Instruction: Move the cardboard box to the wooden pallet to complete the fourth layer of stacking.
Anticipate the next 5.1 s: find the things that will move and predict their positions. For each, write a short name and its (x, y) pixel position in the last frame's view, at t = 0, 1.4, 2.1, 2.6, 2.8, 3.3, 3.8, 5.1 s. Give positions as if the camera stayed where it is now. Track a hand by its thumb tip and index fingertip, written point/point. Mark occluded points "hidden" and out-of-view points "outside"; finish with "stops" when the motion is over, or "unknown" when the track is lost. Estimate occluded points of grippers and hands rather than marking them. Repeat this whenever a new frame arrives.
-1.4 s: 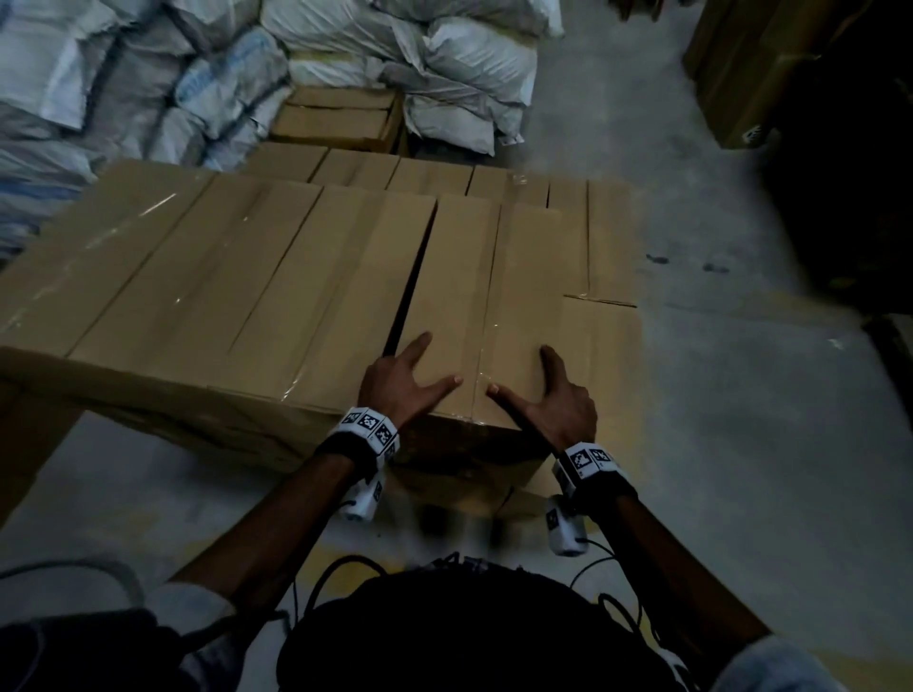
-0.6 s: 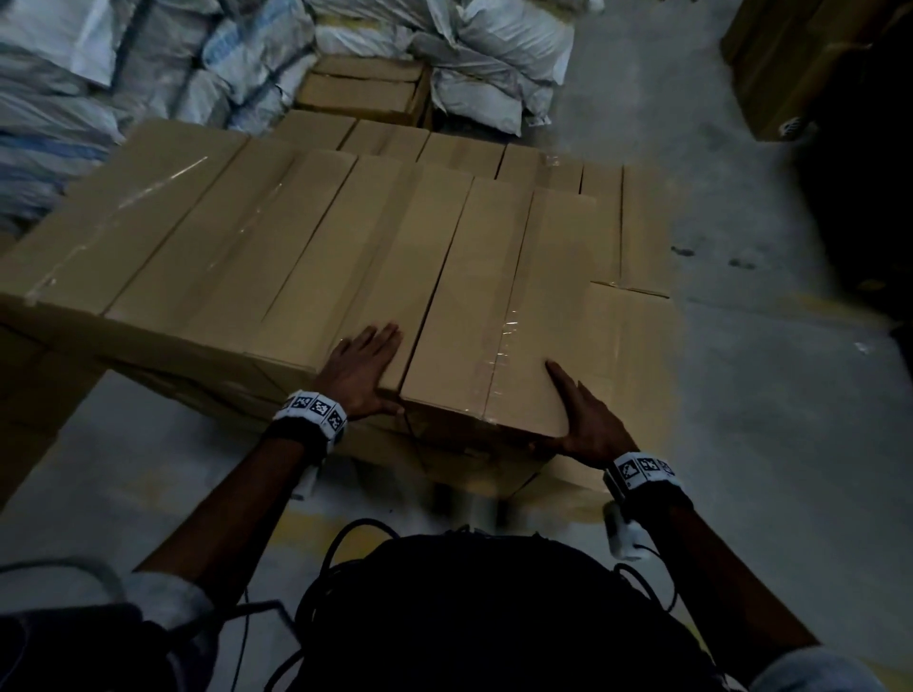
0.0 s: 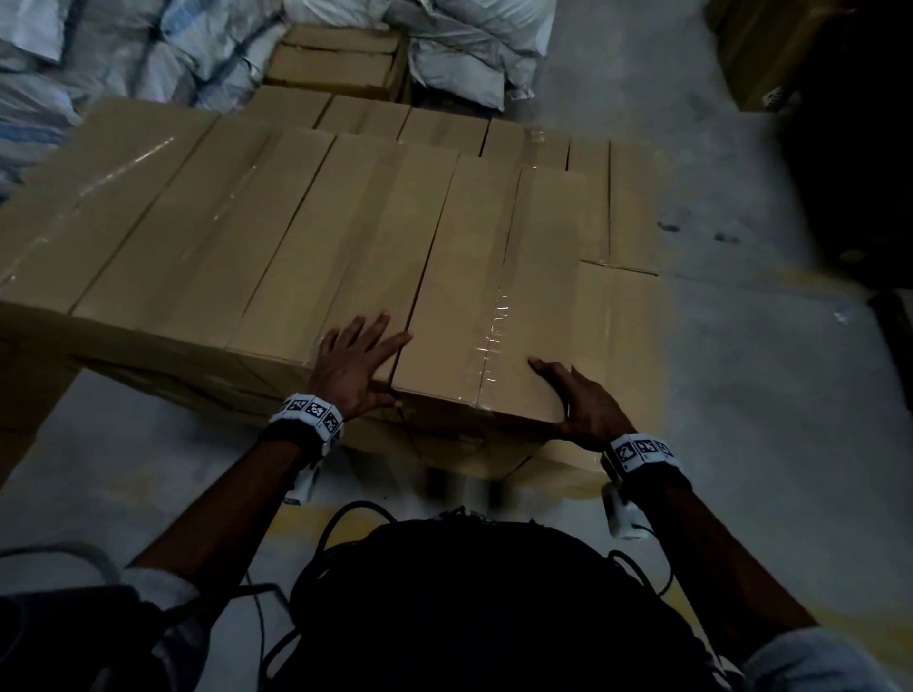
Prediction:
left hand: (397, 404)/(407, 329) (399, 403)/(405, 329) (404, 403)/(404, 331) (419, 409)/(406, 351) (409, 406)/(399, 357) (424, 408)/(404, 384) (414, 424)/(397, 386) outside
right hand: (531, 432)/(532, 356) (540, 432)/(527, 361) (540, 432)/(530, 372) (547, 430)/(538, 388) (548, 428)/(550, 382) (555, 431)/(557, 395) (532, 420)/(542, 391) outside

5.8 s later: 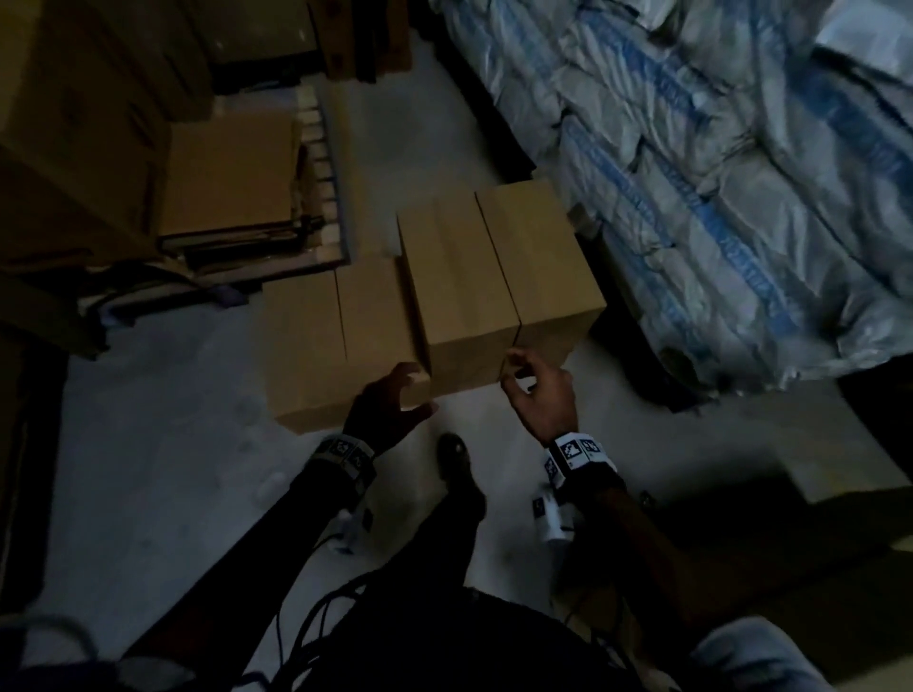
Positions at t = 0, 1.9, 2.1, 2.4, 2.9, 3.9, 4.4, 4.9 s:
cardboard box with clear tape: (456, 268) hidden (443, 259) (435, 237) (430, 142) (527, 361) hidden hidden

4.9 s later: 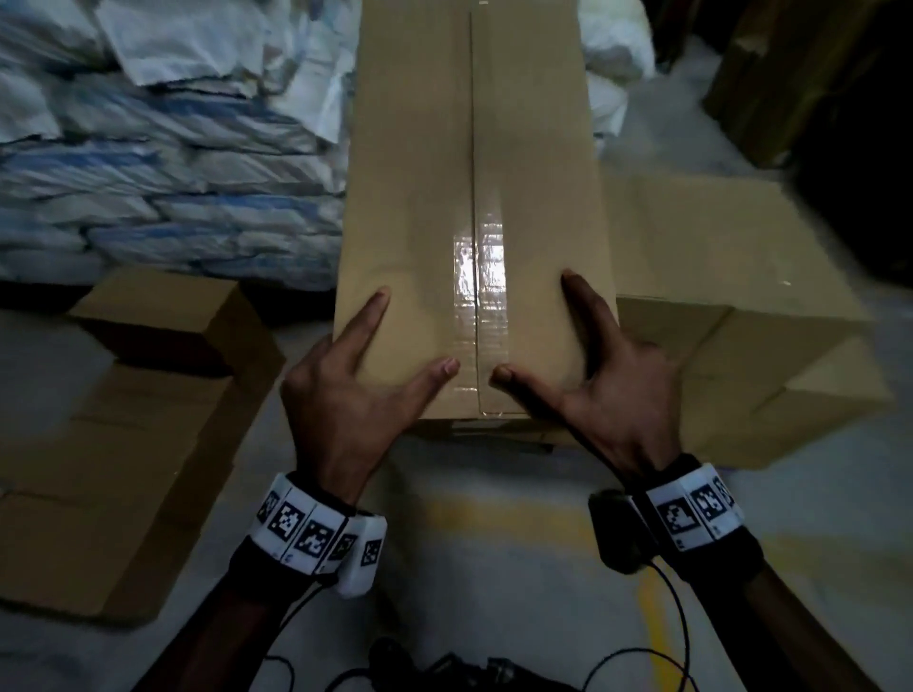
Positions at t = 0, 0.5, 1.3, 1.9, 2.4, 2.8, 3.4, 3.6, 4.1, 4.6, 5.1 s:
cardboard box with clear tape: (475, 200) outside outside outside outside outside outside outside outside outside outside
left hand: (451, 359)/(380, 291) outside outside outside outside outside/(905, 258) outside/(880, 289) outside/(876, 292) outside/(895, 278) (863, 340)/(840, 282) (847, 342)/(839, 285)
right hand: (506, 367)/(577, 266) outside outside outside outside outside outside outside outside outside outside

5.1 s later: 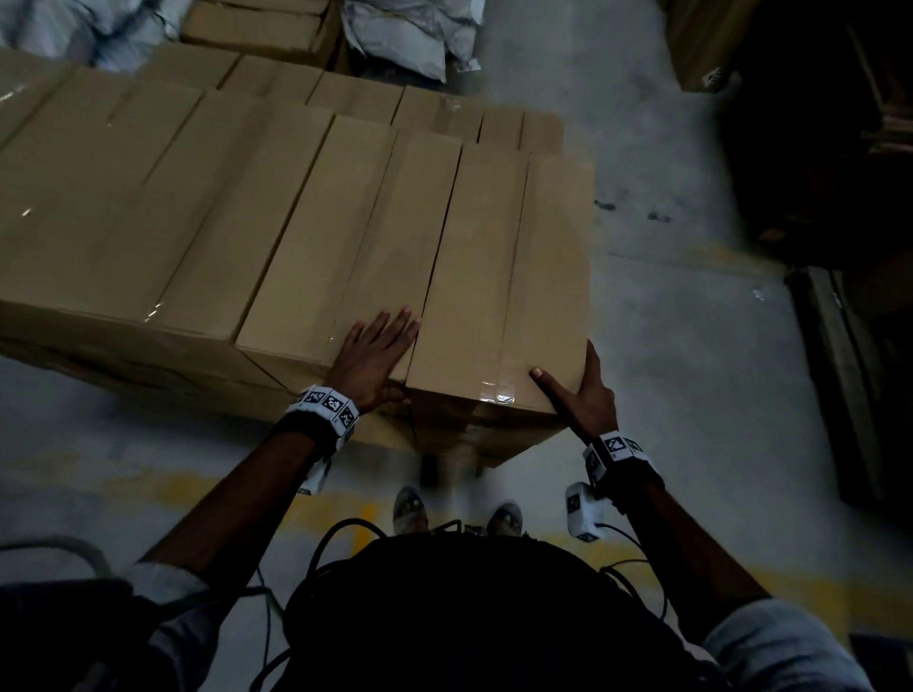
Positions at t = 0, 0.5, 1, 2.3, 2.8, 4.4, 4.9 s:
left hand: (406, 398)/(414, 320) (411, 401)/(414, 320) (429, 417)/(399, 362) outside outside outside outside
right hand: (537, 366)/(588, 337) (535, 368)/(587, 344) (546, 384)/(573, 345) outside outside outside outside

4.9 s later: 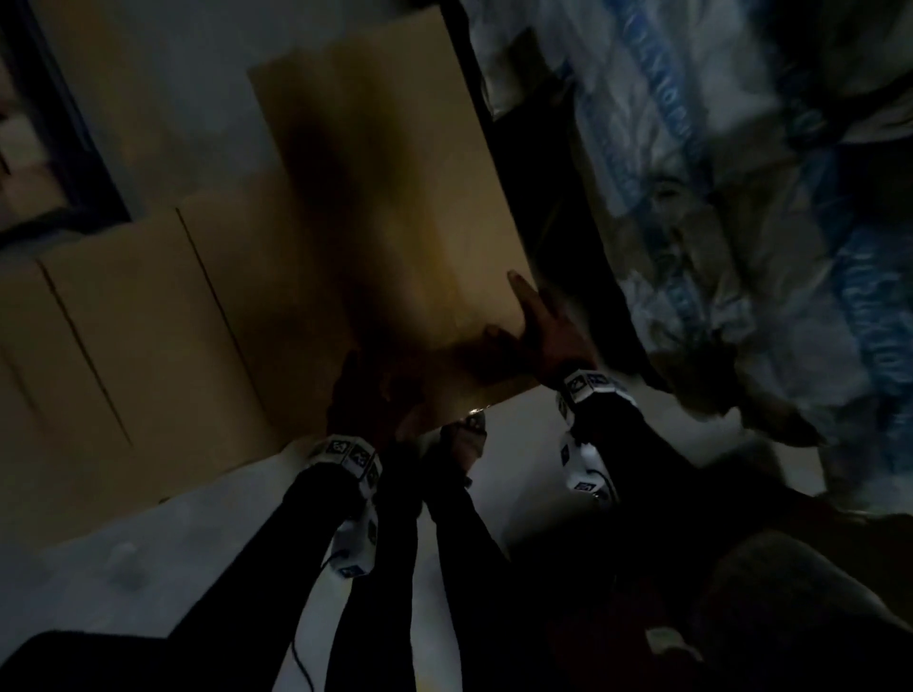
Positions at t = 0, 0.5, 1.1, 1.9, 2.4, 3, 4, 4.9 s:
left hand: (413, 390)/(376, 363) (444, 351)/(383, 346) unknown
right hand: (486, 327)/(511, 272) (479, 309)/(506, 256) unknown

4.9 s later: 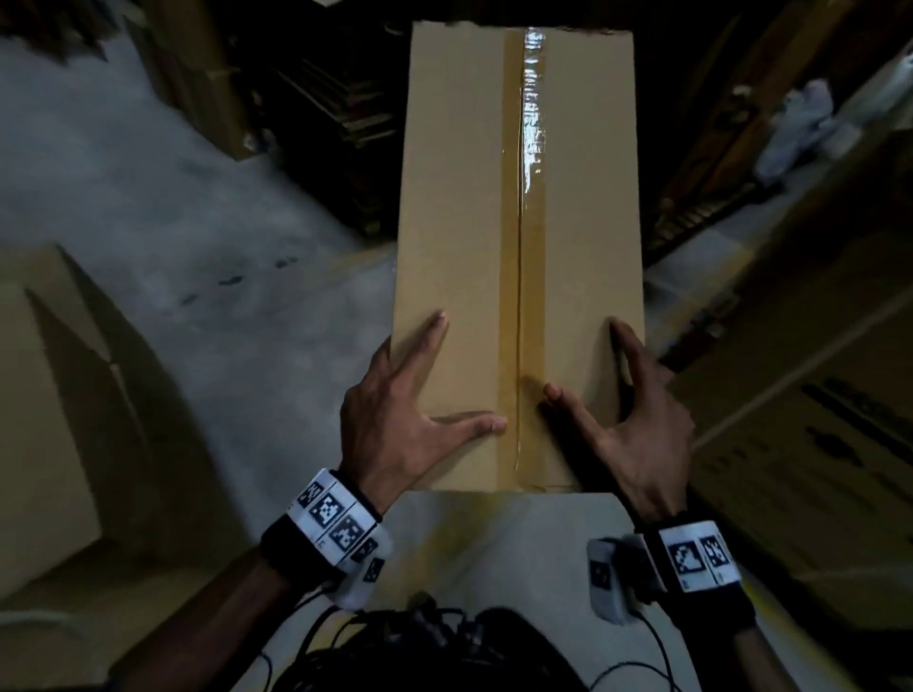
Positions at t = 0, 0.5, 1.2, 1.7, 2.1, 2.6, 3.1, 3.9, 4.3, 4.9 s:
cardboard box with yellow-brown tape: (519, 254) (393, 93) outside outside outside outside outside outside outside outside
left hand: (505, 426)/(437, 311) (419, 182)/(351, 128) (237, 58)/(157, 24) outside outside outside outside outside outside outside
right hand: (555, 390)/(624, 320) (432, 164)/(459, 122) (236, 30)/(232, 7) outside outside outside outside outside outside outside

